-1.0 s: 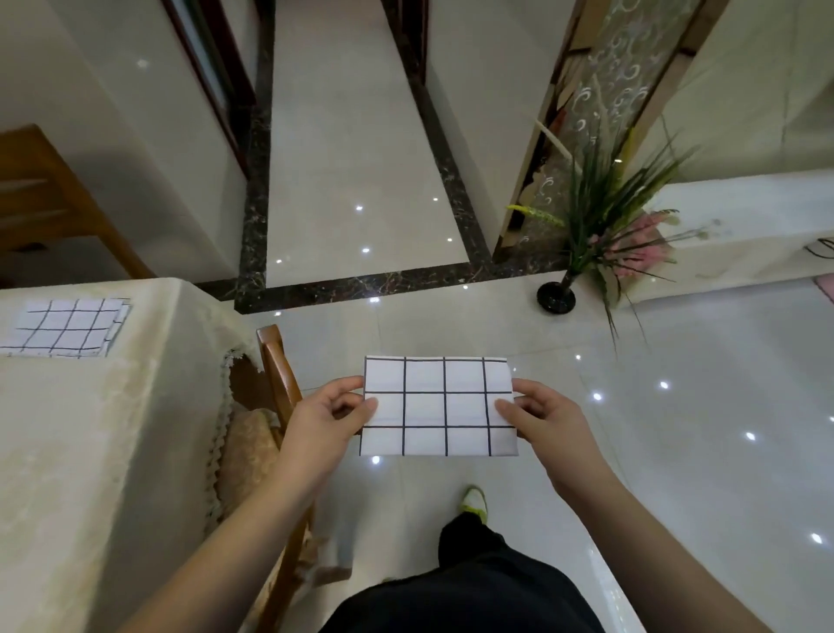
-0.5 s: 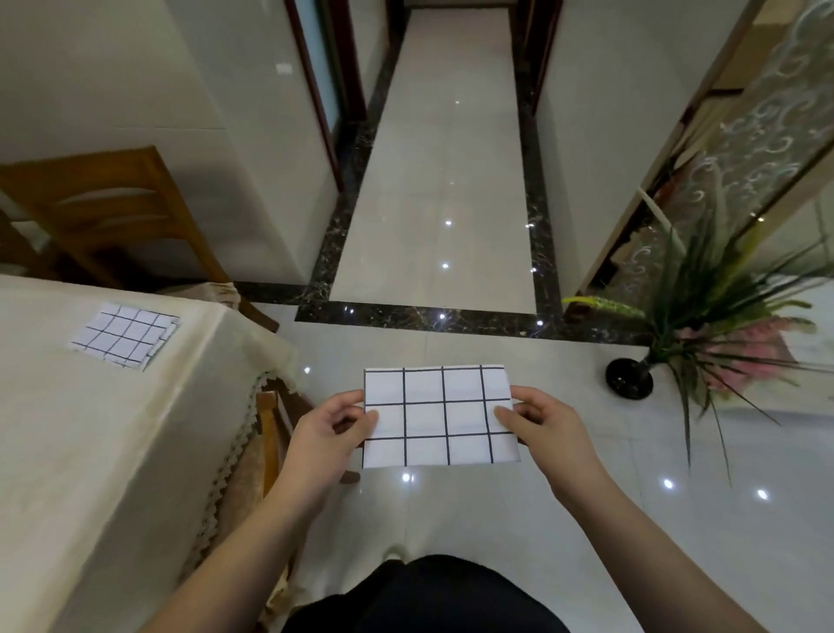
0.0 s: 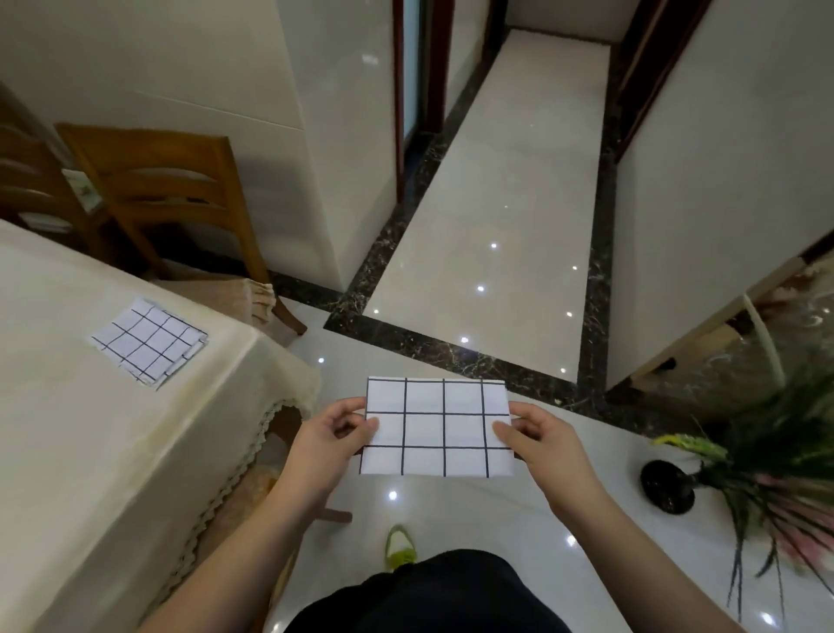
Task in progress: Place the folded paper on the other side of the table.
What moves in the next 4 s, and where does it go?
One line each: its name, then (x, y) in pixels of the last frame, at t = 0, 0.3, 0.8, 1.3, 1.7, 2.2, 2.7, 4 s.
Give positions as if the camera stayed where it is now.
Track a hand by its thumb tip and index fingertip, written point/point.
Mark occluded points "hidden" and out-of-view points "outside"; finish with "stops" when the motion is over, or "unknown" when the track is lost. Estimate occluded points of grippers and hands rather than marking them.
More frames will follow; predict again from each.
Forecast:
folded white grid-patterned paper: (437, 427) (412, 355) (377, 261) (306, 237) (214, 243) (146, 270) (137, 313) (154, 340)
left hand: (376, 421)/(374, 401) (356, 355)/(354, 339) (331, 278)/(325, 269) (271, 269)/(261, 266) (184, 277)/(170, 277) (135, 304)/(115, 309) (156, 338)/(143, 349) (160, 340)/(144, 367)
right hand: (495, 426)/(493, 407) (462, 349)/(461, 333) (413, 243)/(406, 233) (329, 207)/(317, 201) (230, 211)/(220, 209) (145, 240)/(134, 245) (113, 296)/(100, 302) (143, 342)/(127, 366)

